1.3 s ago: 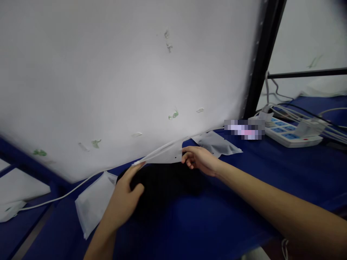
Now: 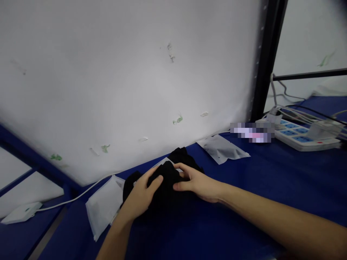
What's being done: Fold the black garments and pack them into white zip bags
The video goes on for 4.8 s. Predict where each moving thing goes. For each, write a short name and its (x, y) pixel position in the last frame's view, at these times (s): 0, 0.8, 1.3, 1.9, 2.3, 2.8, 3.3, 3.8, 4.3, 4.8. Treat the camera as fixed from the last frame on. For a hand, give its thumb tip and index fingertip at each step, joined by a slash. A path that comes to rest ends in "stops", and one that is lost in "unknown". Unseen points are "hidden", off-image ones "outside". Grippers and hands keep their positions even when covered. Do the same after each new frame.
translucent white zip bag: (163, 162) (110, 194) (106, 206) (98, 203) stops
black garment: (165, 188) (176, 170) (174, 171) (175, 174) (154, 157) (176, 178) (169, 182) (167, 180) (173, 172) (152, 154)
left hand: (158, 174)/(161, 164) (91, 200)/(93, 202) (100, 203)/(94, 209) (159, 168)/(163, 160) (117, 165)/(117, 154) (130, 181)/(132, 182) (145, 195)/(147, 188) (136, 172)/(140, 179) (137, 179)/(137, 192) (110, 186)/(112, 184)
right hand: (174, 188)/(168, 170) (182, 165)/(180, 157) (186, 176)/(181, 160) (189, 158)/(180, 155) (198, 146)/(190, 143) (188, 149)/(185, 148) (195, 174)/(187, 161) (199, 157)/(194, 160) (197, 118)/(198, 124) (208, 125)/(207, 130)

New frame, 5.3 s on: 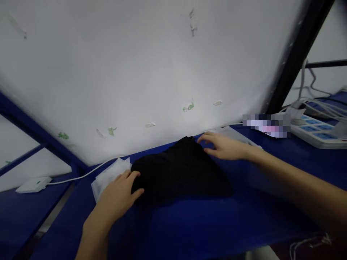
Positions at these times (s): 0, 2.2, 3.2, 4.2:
black garment: (175, 172) (173, 162) stops
translucent white zip bag: (230, 135) hidden (194, 157) (189, 167)
left hand: (141, 190)/(140, 178) (134, 162)/(132, 163) (177, 174)/(181, 174) (167, 177)/(178, 170)

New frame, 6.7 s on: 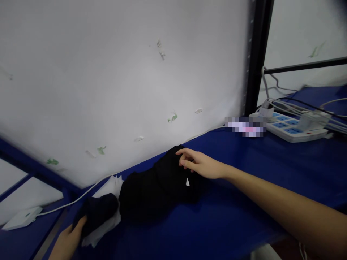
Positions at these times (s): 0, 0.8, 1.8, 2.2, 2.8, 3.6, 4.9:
navy blue garment: hidden (164, 176) (160, 175) (140, 153) (190, 159) (158, 183) (164, 182)
right hand: (181, 162)/(175, 157) (178, 164)/(176, 168) (190, 150)/(185, 148) (188, 165)/(174, 144) (189, 143)/(187, 143) (183, 135)/(183, 138) (187, 163)/(182, 148)

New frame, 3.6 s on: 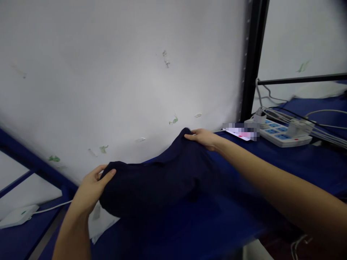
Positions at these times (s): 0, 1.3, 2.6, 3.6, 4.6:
navy blue garment: (160, 181) (165, 181) (171, 178) (177, 166) (178, 177)
left hand: (118, 170)/(116, 168) (136, 183)/(131, 181) (135, 184)/(138, 182) (147, 186)/(150, 192) (148, 183)/(150, 181)
right hand: (184, 136)/(184, 139) (187, 163)/(183, 149) (209, 184)/(194, 170) (209, 153)/(209, 153) (203, 157)/(203, 159)

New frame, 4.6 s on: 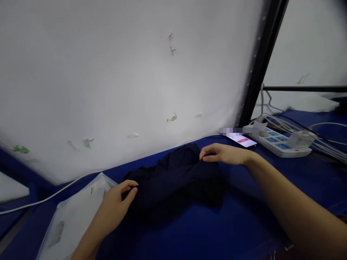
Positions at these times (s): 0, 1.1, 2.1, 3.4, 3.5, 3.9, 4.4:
navy blue garment: (172, 182) (170, 184) (157, 183) (168, 179) (164, 178) (189, 172) (179, 179)
left hand: (137, 187)/(140, 185) (130, 182)/(130, 179) (117, 181)/(113, 186) (134, 190)/(150, 184) (123, 186)/(141, 178) (180, 174)/(195, 171) (136, 179)/(140, 174)
right hand: (203, 161)/(202, 163) (216, 176)/(206, 172) (192, 167)/(188, 163) (191, 173)/(185, 168) (189, 170)/(185, 166) (190, 155)/(188, 161) (181, 177)/(177, 164)

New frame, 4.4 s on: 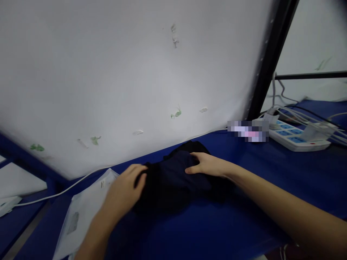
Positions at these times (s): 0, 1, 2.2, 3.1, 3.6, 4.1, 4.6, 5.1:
translucent white zip bag: (86, 211) (88, 211) (139, 185) (153, 177) (147, 179) (152, 180) (153, 182) (158, 176)
navy blue garment: (184, 173) (186, 177) (198, 157) (185, 179) (176, 193) (179, 198) stops
left hand: (142, 174)/(146, 170) (102, 202)/(100, 205) (152, 193)/(153, 201) (162, 185)/(161, 191) (158, 183)/(159, 184) (162, 185)/(164, 189) (160, 184)/(161, 190) (154, 186)/(157, 185)
right hand: (186, 171)/(182, 159) (184, 176)/(179, 167) (196, 156)/(193, 151) unknown

